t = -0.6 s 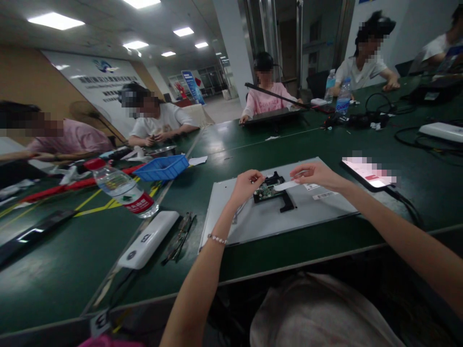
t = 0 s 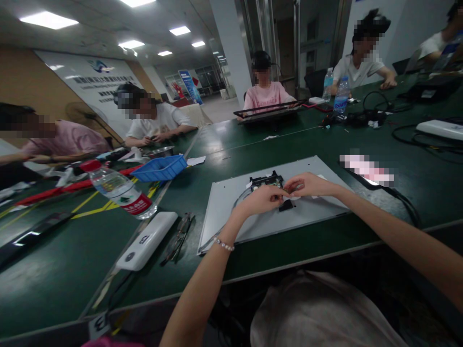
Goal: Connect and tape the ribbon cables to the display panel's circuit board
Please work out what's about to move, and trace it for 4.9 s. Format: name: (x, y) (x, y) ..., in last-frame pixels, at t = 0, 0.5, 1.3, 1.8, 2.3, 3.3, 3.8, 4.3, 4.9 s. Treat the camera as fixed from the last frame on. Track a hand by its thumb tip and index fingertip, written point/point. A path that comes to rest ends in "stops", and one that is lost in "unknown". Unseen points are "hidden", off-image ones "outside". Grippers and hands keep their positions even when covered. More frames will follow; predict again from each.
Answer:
white tape strip: (291, 198) (288, 199) (291, 173) (301, 173) hidden hidden hidden hidden hidden
gray wire cable with white connector: (237, 201) (237, 201) (236, 211) hidden hidden (233, 219) (235, 208) (231, 215) (239, 203)
left hand: (281, 202)/(292, 199) (278, 204)/(293, 200) (244, 178)/(247, 178) (249, 181)/(249, 185) (250, 183)/(249, 186) (251, 180)/(248, 185) (243, 184)/(248, 181) (249, 183)/(245, 186) (242, 187)/(244, 189)
right hand: (293, 196)/(284, 190) (298, 199)/(292, 197) (304, 171)/(299, 170) (305, 172)/(300, 168) (277, 176)/(272, 173) (290, 166)/(285, 166) stops

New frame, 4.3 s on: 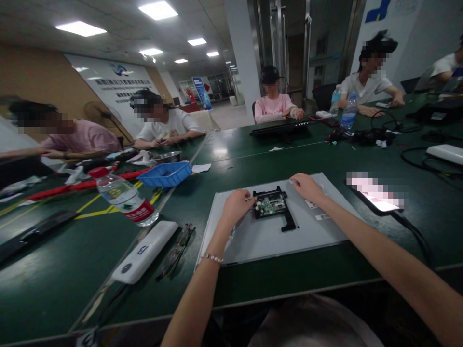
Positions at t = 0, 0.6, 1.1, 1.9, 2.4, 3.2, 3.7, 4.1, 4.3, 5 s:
gray wire cable with white connector: (234, 229) (243, 220) (238, 231) (213, 265) (215, 265) (229, 259) stops
left hand: (254, 198)/(250, 199) (247, 201)/(249, 203) (244, 202)/(246, 198) (250, 197)/(250, 200) (258, 199)/(258, 202) (272, 206)/(262, 197) stops

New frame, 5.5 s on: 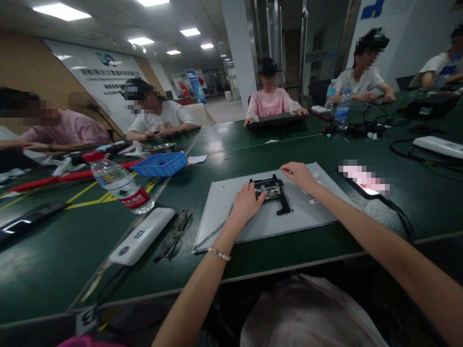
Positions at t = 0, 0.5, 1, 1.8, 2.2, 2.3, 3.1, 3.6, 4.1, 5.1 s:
right hand: (285, 171)/(281, 171) (281, 172)/(276, 168) (278, 174)/(273, 175) (272, 177)/(267, 179) (271, 180)/(267, 182) (270, 180)/(267, 181) (272, 180)/(269, 182) (273, 176)/(270, 177) (273, 178)/(271, 181) (271, 179)/(269, 181)

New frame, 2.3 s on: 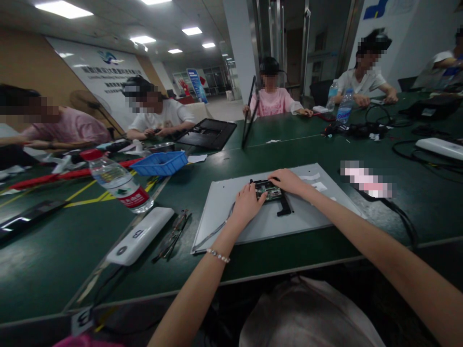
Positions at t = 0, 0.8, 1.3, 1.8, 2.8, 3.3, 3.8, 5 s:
gray wire cable with white connector: (224, 223) (224, 223) (224, 223) (224, 223) (224, 223) (224, 223) (244, 199) (236, 205)
left hand: (265, 193)/(256, 184) (267, 194)/(257, 184) (266, 194)/(257, 184) (266, 193)/(256, 183) (266, 194)/(256, 183) (267, 192)/(257, 186) (249, 185)/(242, 188) (235, 190)/(233, 191)
right hand: (271, 180)/(267, 182) (273, 180)/(269, 182) (273, 176)/(271, 177) (274, 179)/(271, 181) (272, 180)/(269, 181) (283, 169)/(278, 170) (297, 174)/(292, 174) (297, 173)/(292, 174)

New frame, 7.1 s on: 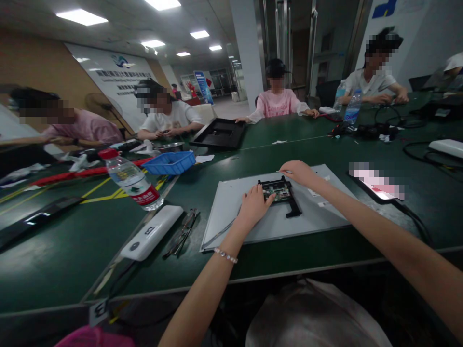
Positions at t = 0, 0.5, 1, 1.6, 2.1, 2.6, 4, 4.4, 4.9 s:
white tape strip: hidden (319, 179) (319, 179) (316, 178) (313, 177) (294, 193) (301, 199) (307, 181) (301, 173)
left hand: (273, 194)/(262, 186) (273, 194)/(263, 186) (273, 194)/(263, 185) (273, 194)/(262, 182) (272, 190)/(264, 177) (273, 188)/(273, 175) (287, 206)/(299, 200) (263, 187)/(261, 182) (268, 190)/(262, 191)
right hand: (282, 173)/(279, 174) (278, 178)/(278, 182) (278, 180)/(276, 181) (290, 169)/(287, 170) (320, 181)/(320, 179) (302, 189)/(300, 188) (304, 195)/(300, 196) (321, 177)/(317, 176) (297, 175)/(291, 172)

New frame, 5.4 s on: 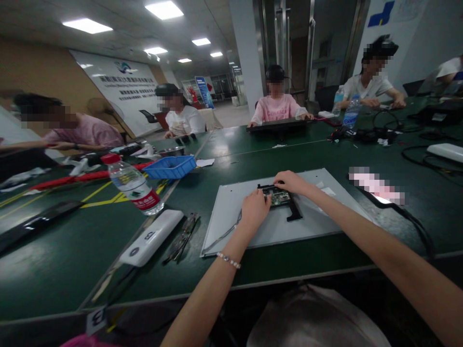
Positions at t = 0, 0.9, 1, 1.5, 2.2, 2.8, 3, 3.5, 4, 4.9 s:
gray wire cable with white connector: (235, 223) (235, 223) (235, 223) (235, 223) (260, 202) (252, 206) (247, 211) (249, 207) (215, 243) (228, 230)
left hand: (269, 196)/(264, 196) (269, 196)/(264, 194) (269, 196)/(264, 193) (268, 192)/(262, 190) (258, 190)/(255, 192) (249, 191)/(250, 195) (246, 190)/(250, 188) (252, 192)/(252, 194) (257, 190)/(257, 194) (276, 198)/(264, 194)
right hand: (276, 185)/(273, 186) (297, 176)/(294, 176) (297, 178)/(294, 177) (297, 177)/(294, 179) (297, 176)/(293, 178) (297, 176)/(293, 178) (297, 176)/(293, 178) (297, 177)/(294, 178) (297, 177)/(293, 179) (280, 181)/(276, 184)

